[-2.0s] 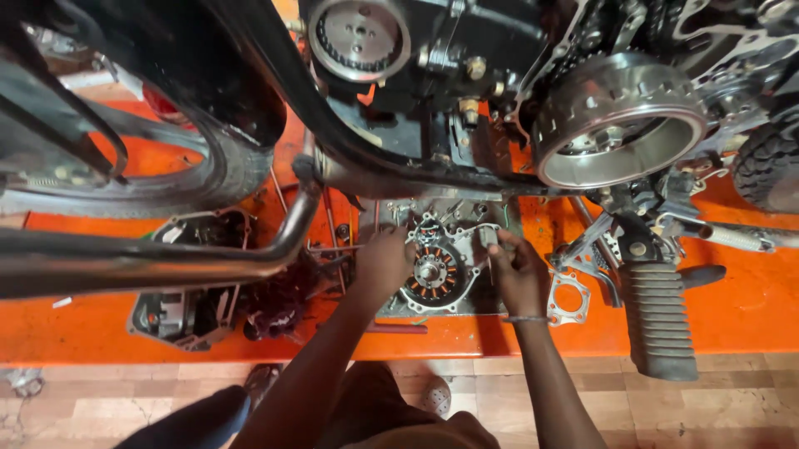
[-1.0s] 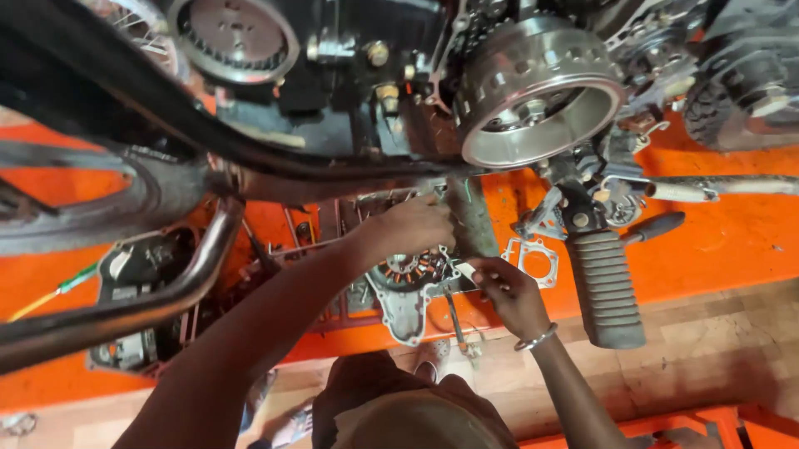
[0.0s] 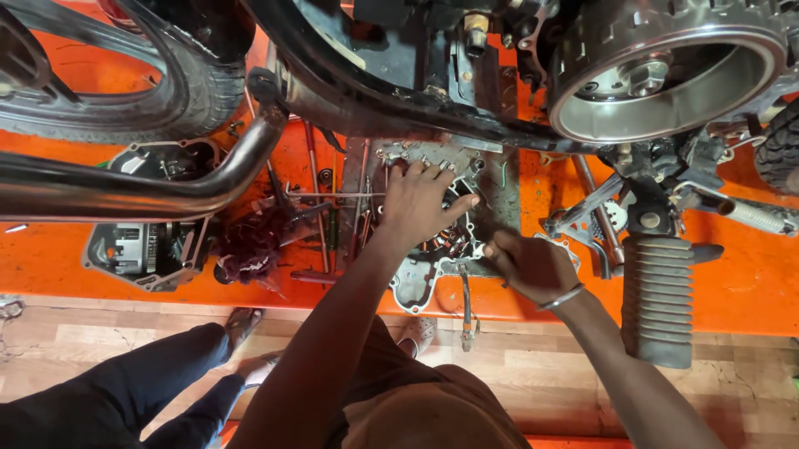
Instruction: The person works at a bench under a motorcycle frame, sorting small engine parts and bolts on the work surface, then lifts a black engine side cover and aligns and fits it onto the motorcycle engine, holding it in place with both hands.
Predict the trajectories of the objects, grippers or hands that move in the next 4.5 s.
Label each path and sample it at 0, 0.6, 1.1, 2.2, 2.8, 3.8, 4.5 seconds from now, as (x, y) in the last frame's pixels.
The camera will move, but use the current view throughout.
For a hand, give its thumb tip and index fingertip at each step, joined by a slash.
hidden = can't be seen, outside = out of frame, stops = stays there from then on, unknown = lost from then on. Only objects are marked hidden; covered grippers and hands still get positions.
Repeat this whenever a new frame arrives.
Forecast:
small flat scraper blade: (481, 251) (480, 254) (480, 254) (480, 253) (480, 254) (485, 255) (490, 233)
left hand: (474, 202)/(449, 174) (473, 201)/(449, 174) (474, 201)/(451, 174) (474, 200)/(453, 172) (476, 201)/(455, 171) (478, 200)/(454, 170) (446, 191)/(421, 162)
right hand: (488, 250)/(496, 250) (486, 250)/(494, 252) (487, 256)/(495, 258) (484, 256)/(492, 259) (486, 259)/(494, 267) (489, 257)/(497, 259) (499, 236)/(506, 227)

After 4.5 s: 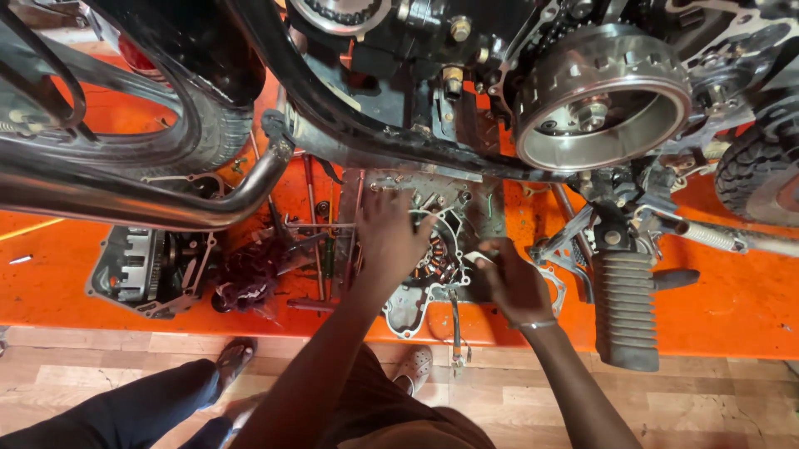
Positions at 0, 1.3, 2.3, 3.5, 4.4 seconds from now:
small flat scraper blade: (474, 258) (451, 279) (447, 268) (472, 244) (488, 244)
left hand: (433, 219)/(409, 193) (411, 220)/(411, 213) (409, 222)/(410, 212) (413, 221)/(413, 214) (425, 228)/(433, 217)
right hand: (483, 261)/(489, 252) (466, 277)/(466, 278) (458, 278)/(459, 275) (477, 253)/(477, 250) (498, 252)/(506, 242)

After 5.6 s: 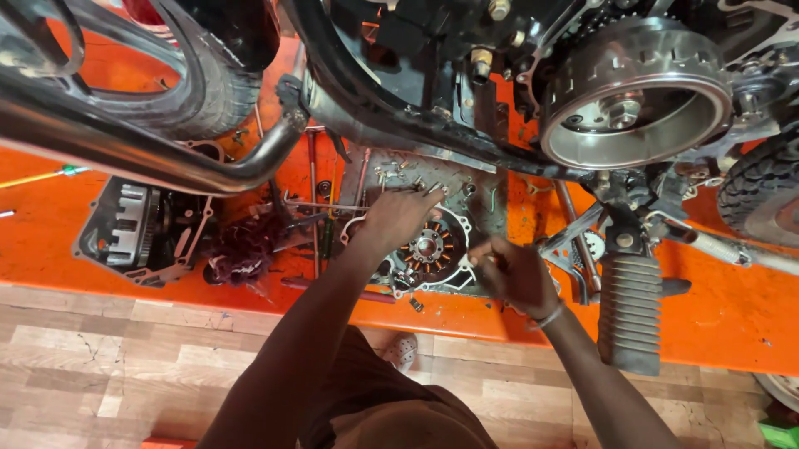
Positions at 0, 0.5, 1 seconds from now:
left hand: (435, 215)/(440, 195) (391, 238)/(385, 208) (361, 234)/(364, 210)

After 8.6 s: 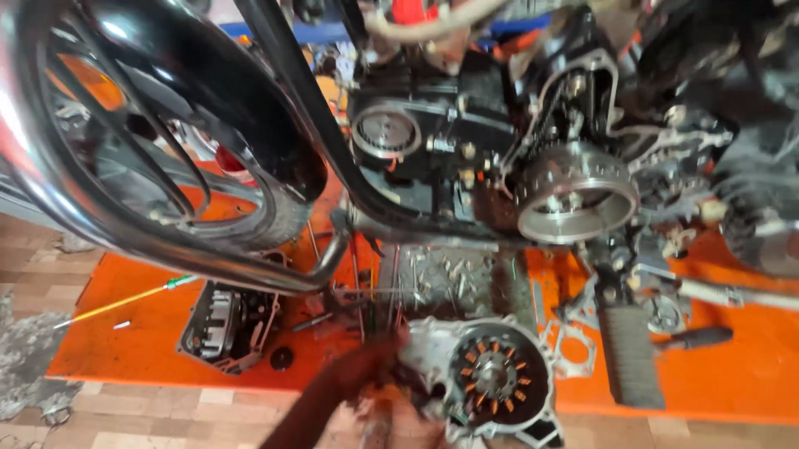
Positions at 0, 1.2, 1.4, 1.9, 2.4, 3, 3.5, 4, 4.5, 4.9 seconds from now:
engine side cover with copper stator coil: (486, 377) (406, 319) (403, 320) (415, 321) (405, 329) (409, 313) (414, 328) (424, 321) (423, 317) (425, 311)
dark maroon rag: hidden (500, 385) (496, 368) (376, 341) (426, 305) (437, 292) (491, 386) (412, 379) (434, 364) (410, 339)
left hand: (407, 338)/(417, 352) (344, 293)/(363, 308) (366, 299)/(374, 313) (374, 300)/(376, 314) (383, 299)/(382, 300) (383, 294)/(392, 280) (386, 301)/(398, 289) (383, 317)/(403, 295) (386, 313)/(403, 294) (387, 309)/(399, 293)

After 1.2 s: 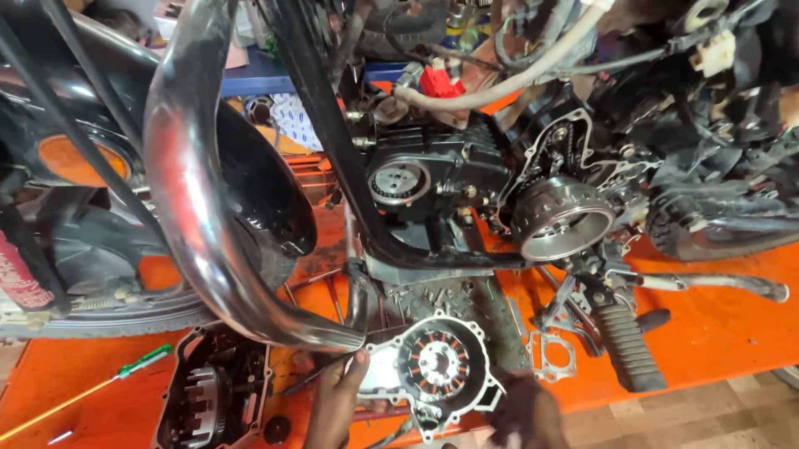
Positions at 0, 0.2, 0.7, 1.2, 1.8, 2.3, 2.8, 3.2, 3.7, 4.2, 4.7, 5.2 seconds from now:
engine side cover with copper stator coil: (429, 367) (421, 368) (428, 366) (416, 376) (423, 359) (441, 374) (447, 364) (445, 361) (446, 355) (445, 355) (444, 358) (440, 360)
dark maroon rag: (514, 412) (518, 396) (397, 396) (434, 347) (445, 332) (513, 415) (438, 428) (453, 406) (434, 386) (414, 385) (412, 375) (403, 386)
left hand: (363, 352)/(381, 364) (381, 354)/(387, 367) (384, 354)/(384, 367) (389, 349)/(384, 350) (392, 345)/(398, 328) (405, 352)/(417, 338) (403, 369)/(422, 342) (405, 364)/(421, 342) (405, 360)/(417, 341) (401, 361)/(413, 341) (397, 358)/(403, 338) (393, 352)/(399, 340)
right hand: (590, 412)/(568, 413) (544, 353)/(514, 355) (403, 401)/(385, 376) (459, 341)/(456, 321) (463, 352)/(437, 324) (510, 396)/(493, 385) (447, 435)/(448, 411) (467, 421)/(473, 398) (448, 411)/(446, 384) (424, 404)/(412, 370) (419, 404)/(407, 364) (423, 398)/(404, 358)

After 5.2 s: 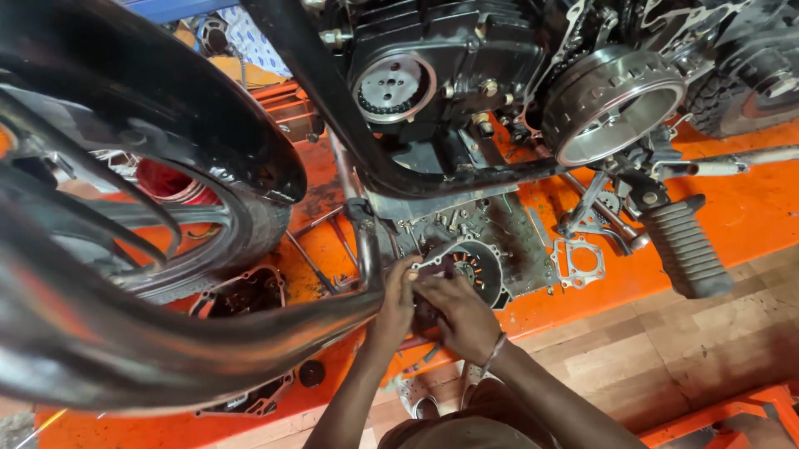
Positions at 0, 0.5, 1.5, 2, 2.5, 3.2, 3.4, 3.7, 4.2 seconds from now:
engine side cover with copper stator coil: (464, 274) (460, 271) (466, 291) stops
dark maroon rag: (428, 306) (444, 280) (557, 332) (510, 340) (520, 346) (516, 333) (508, 323) (531, 317) (503, 325)
left hand: (413, 274)/(418, 260) (411, 270)/(418, 261) (421, 275)/(423, 265) (409, 272)/(415, 264) (409, 274)/(414, 267) (409, 274)/(406, 267) (390, 280)/(391, 272) (407, 280)/(403, 272) (415, 269)/(416, 263)
right hand: (450, 314)/(426, 279) (447, 312)/(426, 279) (575, 313)/(565, 315) (519, 339)/(511, 318) (510, 340)/(506, 329) (517, 346)/(506, 309) (509, 331)/(509, 311) (527, 323)/(530, 308) (501, 329)/(495, 312)

